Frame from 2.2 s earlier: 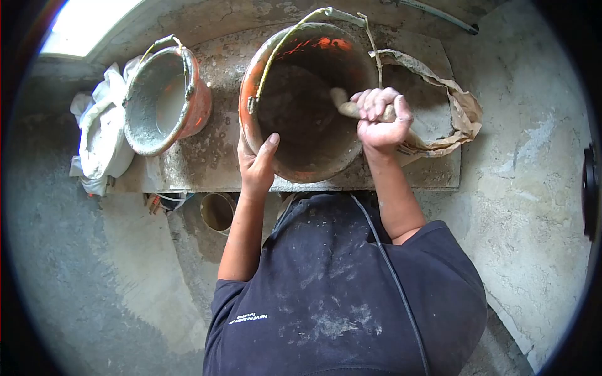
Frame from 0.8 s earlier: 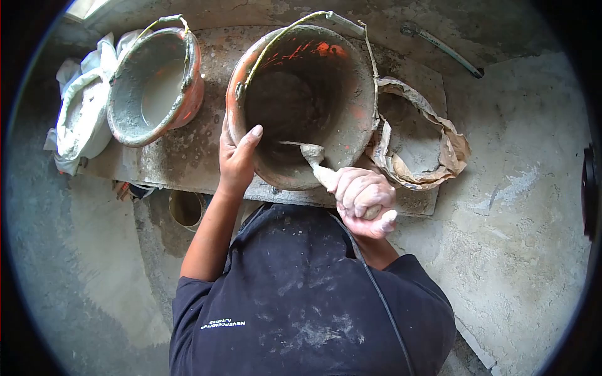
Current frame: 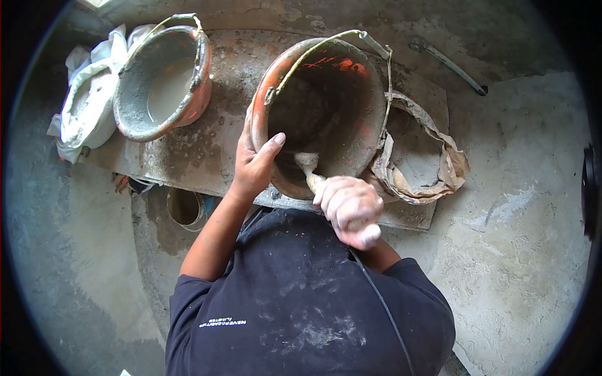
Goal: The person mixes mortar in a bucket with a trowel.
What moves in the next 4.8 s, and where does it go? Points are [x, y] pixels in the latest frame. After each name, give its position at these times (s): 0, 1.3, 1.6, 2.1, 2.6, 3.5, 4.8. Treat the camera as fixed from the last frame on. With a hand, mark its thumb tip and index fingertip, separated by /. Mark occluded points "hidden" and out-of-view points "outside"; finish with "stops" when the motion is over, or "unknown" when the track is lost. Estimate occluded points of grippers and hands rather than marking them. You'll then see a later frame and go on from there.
large orange mortar bucket: [318, 118] [309, 119] [313, 120] [312, 121] [317, 123] [317, 119] [308, 106]
wooden-handled trowel: [307, 164] [367, 100] [339, 136] [357, 114] [335, 162] [369, 117] [355, 152]
left hand: [282, 138]/[264, 94] [277, 144]/[257, 98] [277, 145]/[257, 100] [277, 146]/[259, 103] [283, 148]/[267, 106] [284, 141]/[263, 95] [255, 112]/[249, 77]
right hand: [386, 240]/[344, 226] [449, 148]/[396, 141] [386, 191]/[347, 187] [433, 157]/[383, 148] [413, 253]/[370, 224] [453, 183]/[409, 162] [360, 197]/[364, 190]

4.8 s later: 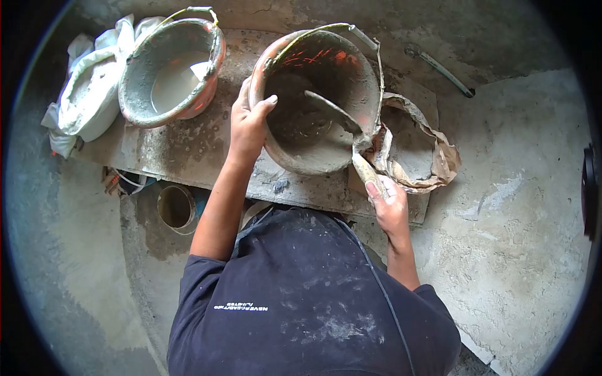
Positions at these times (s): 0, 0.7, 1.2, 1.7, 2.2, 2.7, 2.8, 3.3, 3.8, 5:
large orange mortar bucket: [315, 102] [315, 101] [312, 98] [316, 97] [322, 99] [320, 98] [316, 97] [305, 97] [281, 96] [281, 96]
wooden-handled trowel: [360, 144] [355, 137] [357, 137] [366, 136] [362, 140] [357, 137] [369, 135] [350, 132] [457, 157] [414, 137]
left hand: [273, 100]/[267, 69] [273, 101]/[266, 67] [269, 100]/[261, 66] [277, 99]/[269, 66] [285, 104]/[276, 69] [281, 105]/[274, 68] [277, 105]/[268, 68] [262, 109]/[248, 71] [208, 139]/[205, 128] [356, 153]/[352, 137]
right hand: [366, 185]/[368, 179] [363, 176]/[361, 178] [360, 177]/[361, 177] [368, 178]/[366, 176] [366, 178]/[365, 176] [362, 174]/[360, 176] [371, 176]/[363, 181] [363, 170]/[367, 152] [486, 214]/[479, 183] [424, 148]/[418, 137]

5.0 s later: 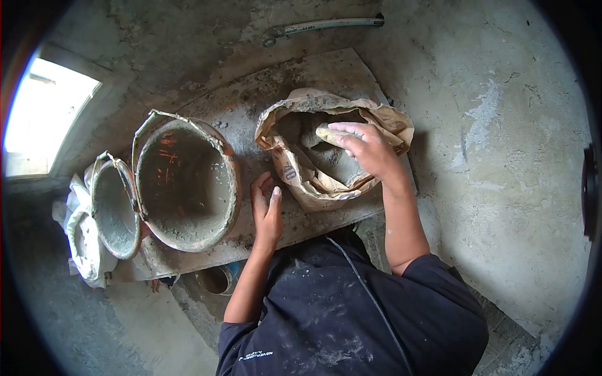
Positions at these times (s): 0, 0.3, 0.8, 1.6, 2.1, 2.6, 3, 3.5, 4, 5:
large orange mortar bucket: [187, 183] [187, 183] [187, 183] [193, 183] [201, 186] [207, 182] [201, 183] [204, 180] [203, 181] [194, 186]
wooden-handled trowel: [322, 133] [323, 136] [366, 147] [213, 169] [233, 163] [243, 192] [233, 151] [236, 175] [234, 192] [223, 202]
left hand: [275, 190]/[267, 174] [279, 193]/[267, 175] [205, 255]/[181, 240] [168, 227]/[161, 206] [174, 225]/[146, 187] [179, 225]/[157, 187] [177, 219]/[151, 187] [177, 216]/[157, 190] [177, 217]/[151, 186] [165, 222]/[145, 191]
right hand: [338, 138]/[330, 128] [366, 138]/[351, 128] [436, 171]/[409, 147] [249, 230]/[226, 211] [246, 195]/[246, 185] [261, 214]/[248, 196] [253, 180]/[237, 166] [259, 197]/[247, 182] [261, 214]/[252, 206] [247, 234]/[229, 218]

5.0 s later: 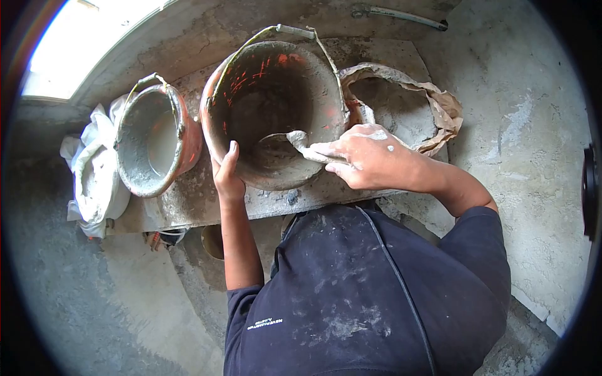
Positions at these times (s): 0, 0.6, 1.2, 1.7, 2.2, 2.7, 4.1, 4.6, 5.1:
large orange mortar bucket: [273, 116] [277, 119] [260, 113] [248, 114] [248, 114] [248, 114] [248, 114] [248, 114] [249, 108]
wooden-handled trowel: [298, 140] [299, 100] [295, 132] [280, 118] stops
orange water bucket: [157, 139] [157, 139] [157, 139] [157, 139] [152, 142] [120, 138] [146, 126] [160, 144] [159, 144]
left hand: [235, 144]/[211, 110] [231, 150]/[215, 121] [211, 133]/[204, 104] [148, 199]/[154, 185] [145, 181]/[138, 173] [123, 185]/[103, 183] [121, 179]/[116, 166] [135, 202]/[138, 181] [219, 143]/[202, 124]
right hand: [336, 168]/[315, 150] [326, 128]/[309, 112] [319, 149]/[318, 142] [165, 86]/[180, 62] [161, 96]/[168, 92] [138, 76]/[140, 74] [153, 76]/[159, 75] [152, 102]/[175, 92] [273, 103]/[292, 88]

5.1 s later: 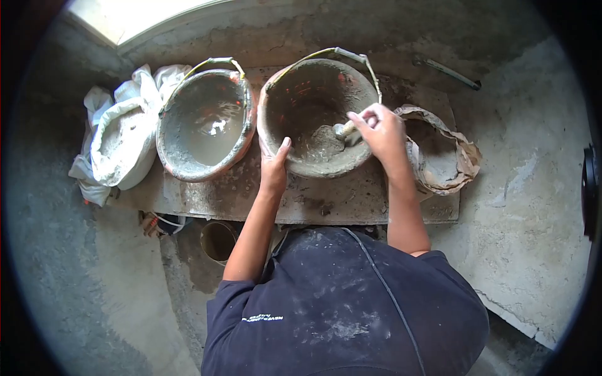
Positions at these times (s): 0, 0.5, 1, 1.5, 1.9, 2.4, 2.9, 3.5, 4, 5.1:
large orange mortar bucket: [318, 118] [351, 135] [355, 141] [356, 141] [360, 140] [358, 138] [358, 139] [356, 141] [352, 142] [351, 137]
wooden-handled trowel: [340, 131] [354, 144] [360, 122] [350, 153] [369, 122] [365, 161] [363, 109] [360, 155] [365, 123] [373, 115]
left hand: [286, 140]/[269, 118] [321, 157]/[305, 129] [327, 166]/[306, 135] [327, 167]/[307, 137] [333, 165]/[315, 138] [333, 163]/[311, 137] [331, 164]/[307, 138] [327, 162]/[306, 138] [330, 162]/[305, 138] [327, 170]/[301, 147]
right hand: [349, 120]/[365, 111] [382, 164]/[389, 152] [399, 139]/[398, 131] [393, 172]/[383, 162] [399, 158]/[382, 131] [398, 190]/[387, 170] [392, 140]/[383, 125] [399, 174]/[383, 165] [404, 146]/[384, 132] [407, 125]/[405, 134]

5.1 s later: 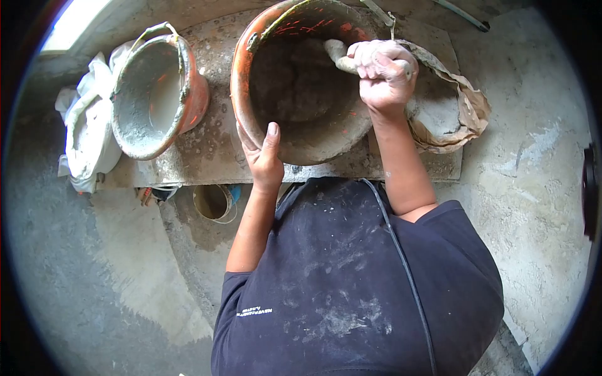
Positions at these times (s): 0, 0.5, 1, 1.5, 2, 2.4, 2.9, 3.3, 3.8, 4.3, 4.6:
large orange mortar bucket: [306, 80] [311, 76] [313, 75] [317, 75] [313, 72] [320, 73] [322, 73] stops
wooden-handled trowel: [336, 51] [301, 93] [339, 49] [319, 83] [328, 70] [346, 36] [365, 86] [351, 72] [348, 65] [336, 103] [351, 43]
left hand: [272, 125]/[241, 101] [273, 125]/[241, 101] [276, 121]/[244, 97] [280, 124]/[246, 97] [269, 118]/[234, 88] [276, 117]/[244, 85] [284, 120]/[246, 89] [289, 123]/[254, 95] [293, 127]/[252, 94] [293, 124]/[255, 91] [290, 123]/[254, 90]
right hand: [375, 58]/[373, 71] [339, 144]/[348, 138] [360, 73]/[367, 78] [341, 100]/[353, 109] [345, 109]/[351, 108] [357, 77]/[365, 80] [391, 131]/[397, 127] [352, 107]/[362, 112] [371, 79]/[375, 85] [376, 143]/[382, 141] [370, 65]/[377, 71]

